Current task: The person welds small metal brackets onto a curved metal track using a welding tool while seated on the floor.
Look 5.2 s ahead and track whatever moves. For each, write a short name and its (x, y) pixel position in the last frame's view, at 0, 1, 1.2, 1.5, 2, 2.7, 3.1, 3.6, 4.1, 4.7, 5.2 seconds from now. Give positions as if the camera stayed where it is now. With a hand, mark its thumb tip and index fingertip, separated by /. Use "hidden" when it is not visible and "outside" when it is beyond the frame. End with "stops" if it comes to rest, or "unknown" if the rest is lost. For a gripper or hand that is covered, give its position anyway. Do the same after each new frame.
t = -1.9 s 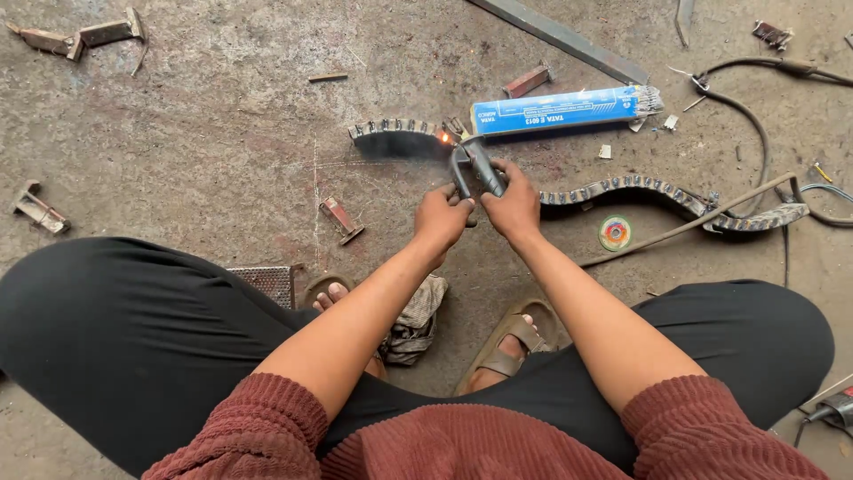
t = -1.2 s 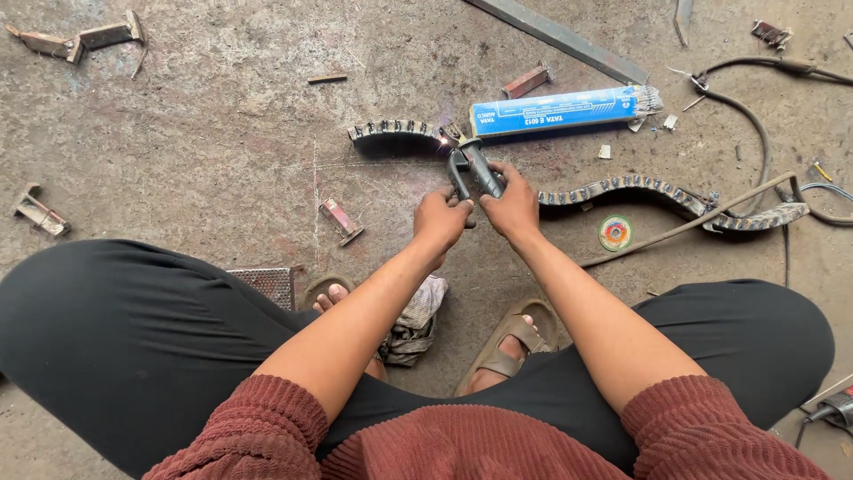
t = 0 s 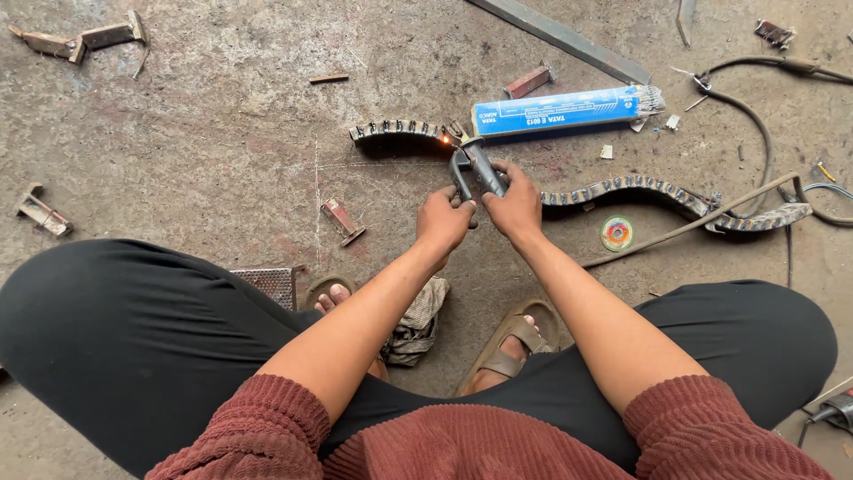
black welding electrode holder: (478, 167) (499, 221) (502, 252) (500, 278) (490, 167) (486, 166) (486, 165) (485, 166) (489, 157) (486, 162) (484, 162)
left hand: (472, 204)/(464, 193) (491, 256)/(486, 243) (495, 289)/(484, 269) (491, 315)/(485, 300) (480, 204)/(474, 191) (477, 203)/(464, 186) (477, 204)/(464, 185) (478, 204)/(471, 191) (479, 198)/(473, 182) (477, 197)/(468, 184) (475, 199)/(464, 182)
right hand: (488, 197)/(497, 163) (507, 248)/(517, 219) (511, 278)/(520, 244) (510, 310)/(517, 275) (491, 197)/(509, 165) (487, 199)/(502, 164) (488, 201)/(502, 165) (489, 201)/(501, 165) (488, 192)/(507, 158) (487, 195)/(502, 161) (486, 196)/(500, 163)

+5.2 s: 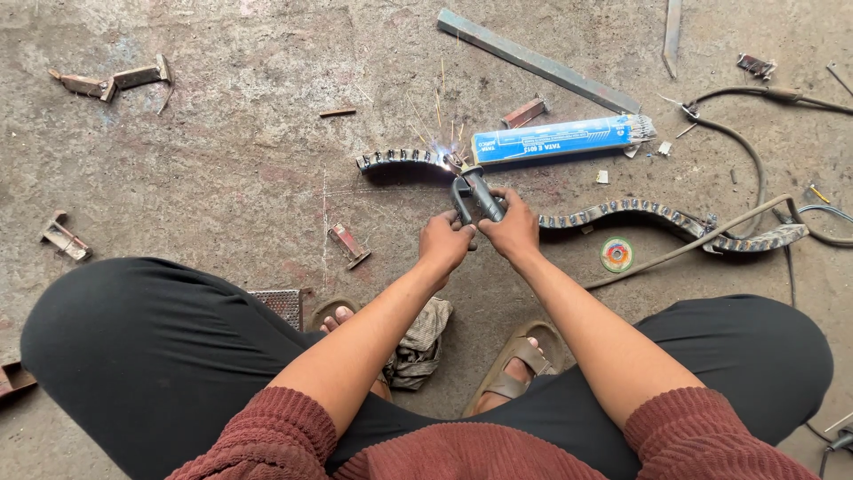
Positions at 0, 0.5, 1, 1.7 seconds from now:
black welding electrode holder: (480, 193) (491, 203) (493, 182) (552, 223)
left hand: (472, 228)/(462, 212) (476, 226)/(474, 223) (482, 214)/(471, 197) (501, 279)/(501, 256)
right hand: (483, 224)/(495, 193) (485, 218)/(497, 188) (490, 213)/(512, 183) (554, 203)/(554, 204)

